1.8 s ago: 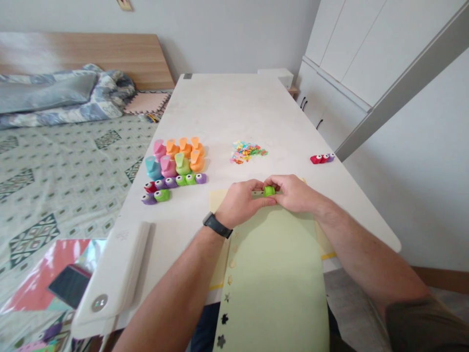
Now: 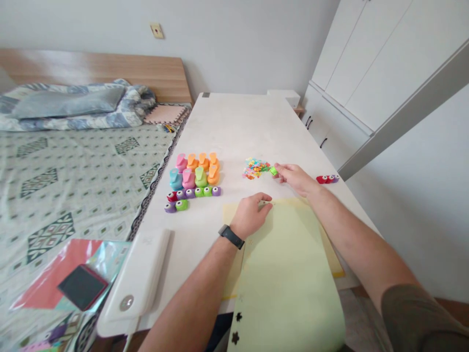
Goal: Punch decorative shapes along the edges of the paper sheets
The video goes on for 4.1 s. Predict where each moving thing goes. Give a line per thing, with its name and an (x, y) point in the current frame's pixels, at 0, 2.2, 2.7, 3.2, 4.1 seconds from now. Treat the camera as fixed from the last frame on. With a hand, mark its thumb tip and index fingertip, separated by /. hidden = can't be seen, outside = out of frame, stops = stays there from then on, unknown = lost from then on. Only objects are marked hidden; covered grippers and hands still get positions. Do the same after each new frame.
small green craft punch: (274, 171) (191, 205) stops
light green paper sheet: (287, 274) (285, 285) hidden hidden (287, 272)
right hand: (274, 165)/(272, 172) (191, 208)/(194, 203) (187, 208)/(191, 200) (235, 182)/(238, 174) (317, 177)/(317, 175)

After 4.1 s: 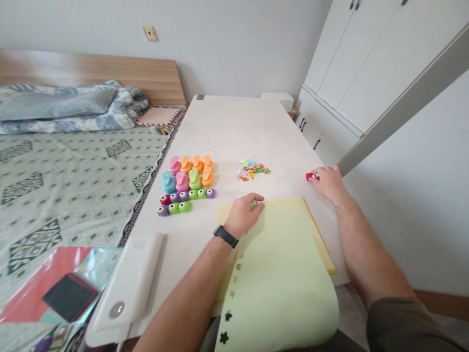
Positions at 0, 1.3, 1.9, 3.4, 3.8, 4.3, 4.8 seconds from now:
small red craft punch: (310, 177) (281, 195) (281, 196) (280, 201) stops
right hand: (310, 178)/(309, 176) (279, 202)/(278, 193) (279, 202)/(279, 193) (277, 207)/(276, 196) (278, 211)/(273, 199) (279, 211)/(274, 202) (280, 212)/(275, 204)

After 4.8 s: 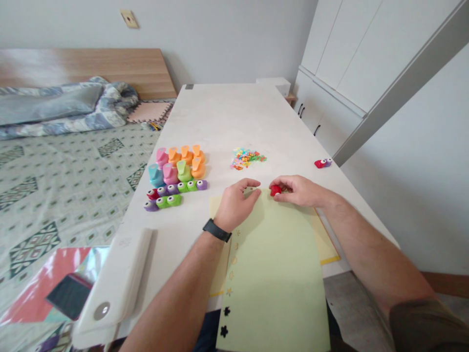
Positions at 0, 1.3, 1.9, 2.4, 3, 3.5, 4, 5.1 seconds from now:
small red craft punch: (276, 190) (275, 190) (271, 195) (271, 195) (271, 195) (272, 193) (274, 179) (272, 174)
left hand: (258, 190)/(260, 185) (258, 191)/(259, 184) (279, 208)/(272, 192) (278, 207)/(269, 197) (278, 206)/(269, 197) (273, 208)/(265, 189) (261, 199)/(262, 194) (260, 200)/(261, 192)
right hand: (275, 199)/(270, 192) (273, 199)/(270, 193) (273, 202)/(268, 199) (271, 203)/(269, 199) (272, 203)/(270, 200) (272, 203)/(267, 195) (274, 180)/(270, 179) (275, 169)/(268, 174)

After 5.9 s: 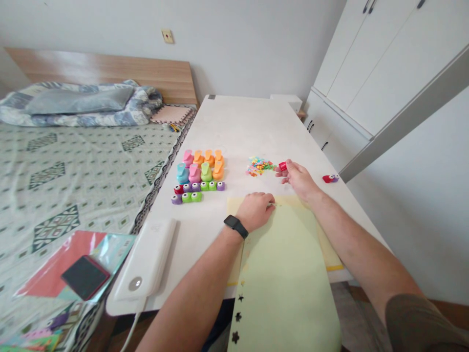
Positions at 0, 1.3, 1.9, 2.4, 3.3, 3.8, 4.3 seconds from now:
small red craft punch: (283, 167) (204, 196) stops
small red craft punch: (327, 179) (327, 179) (327, 179) (327, 179) (325, 177) (316, 175) (287, 188)
light green paper sheet: (284, 272) (283, 281) (285, 280) (287, 281) (284, 273) (286, 272) (288, 268)
right hand: (286, 160)/(280, 168) (195, 202)/(207, 199) (205, 200)/(208, 196) (206, 198)/(208, 195) (321, 176)/(325, 170) (316, 177)/(319, 174) (286, 197)/(282, 184)

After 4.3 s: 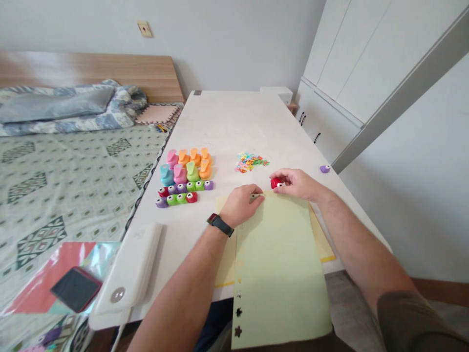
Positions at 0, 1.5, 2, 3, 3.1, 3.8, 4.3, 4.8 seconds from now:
small red craft punch: (276, 183) (277, 190) (275, 192) stops
left hand: (262, 197)/(263, 196) (262, 195)/(262, 196) (261, 194)/(262, 195) (262, 194)/(262, 195) (262, 194)/(262, 195) (262, 194)/(262, 195) (276, 203)/(267, 185) (278, 206)/(273, 196)
right hand: (276, 192)/(271, 179) (275, 200)/(272, 189) (274, 201)/(271, 190) (276, 200)/(271, 190) (276, 200)/(271, 191) (275, 200)/(272, 194) (274, 201)/(271, 196) (273, 202)/(269, 197)

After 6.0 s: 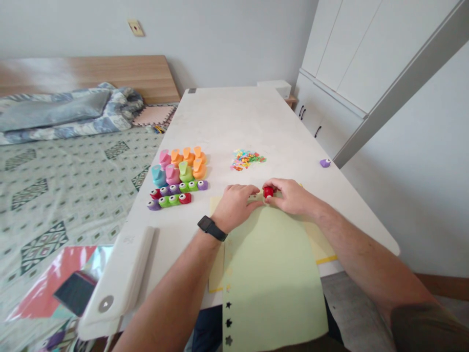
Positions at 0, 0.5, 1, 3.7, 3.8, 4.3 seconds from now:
small red craft punch: (268, 192) (270, 181) (267, 170) (190, 197) stops
right hand: (268, 200)/(264, 193) (271, 178)/(267, 181) (267, 164)/(264, 170) (204, 182)/(212, 174) (231, 169)/(237, 162) (323, 158)/(327, 161)

